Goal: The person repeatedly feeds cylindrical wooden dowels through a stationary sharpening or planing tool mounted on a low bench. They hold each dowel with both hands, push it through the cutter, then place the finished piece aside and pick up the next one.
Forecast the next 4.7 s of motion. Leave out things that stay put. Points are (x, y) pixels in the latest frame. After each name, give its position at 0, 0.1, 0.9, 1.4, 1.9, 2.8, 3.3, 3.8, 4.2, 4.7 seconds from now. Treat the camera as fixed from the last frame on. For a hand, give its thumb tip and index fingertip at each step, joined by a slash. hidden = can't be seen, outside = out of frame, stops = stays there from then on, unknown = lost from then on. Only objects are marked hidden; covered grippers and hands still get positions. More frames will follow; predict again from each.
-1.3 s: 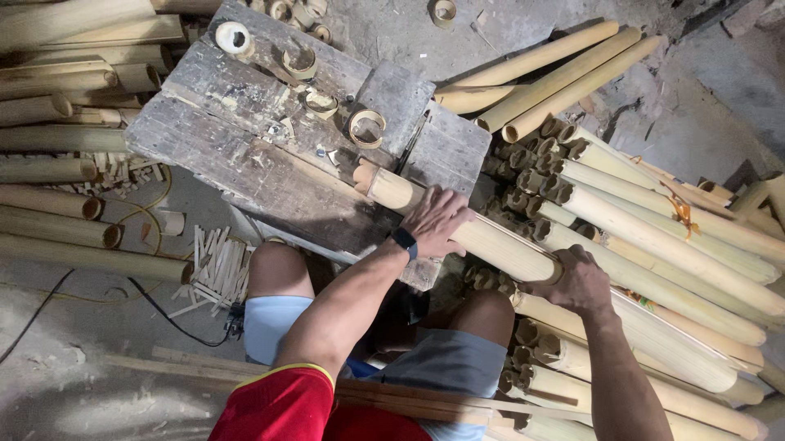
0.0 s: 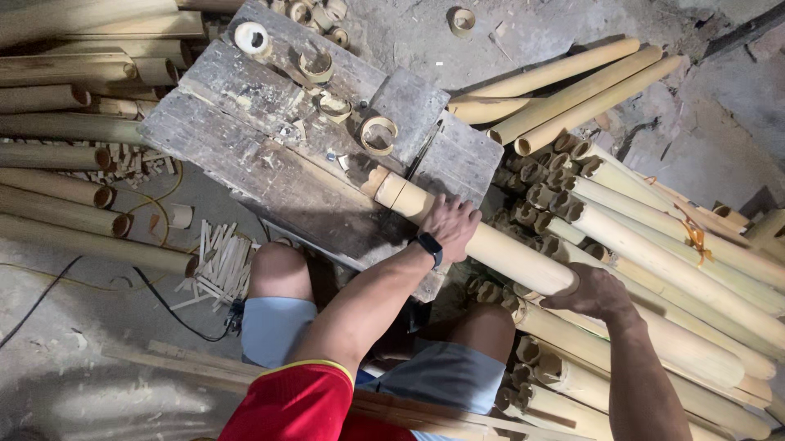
long pale bamboo tube: (558, 279) (559, 279) (560, 288) (566, 371) (565, 391) (578, 381) (462, 159) (52, 108) outside hidden
thin flat bamboo measuring stick: hidden hidden (594, 344) (530, 371) (540, 373) (548, 368) (554, 353) (521, 342) (527, 368) outside
short jagged bamboo end piece: (377, 183) (378, 181) (399, 149) (373, 268) (350, 300) hidden hidden hidden hidden hidden
left hand: (458, 246)/(469, 211) (457, 252)/(472, 206) (484, 253)/(502, 206) (361, 280)/(381, 244) (334, 301)/(342, 289) (415, 298)/(416, 214) (350, 311)/(336, 266) (198, 158)/(198, 156) (339, 113)/(332, 90) (372, 122)/(361, 112)
right hand: (546, 307)/(561, 272) (544, 307)/(561, 273) (542, 304)/(560, 279) (538, 361)/(582, 342) (564, 386)/(581, 349) (574, 378)/(601, 355) (532, 374)/(568, 331) (514, 335)/(528, 313) (534, 372)/(534, 360) outside

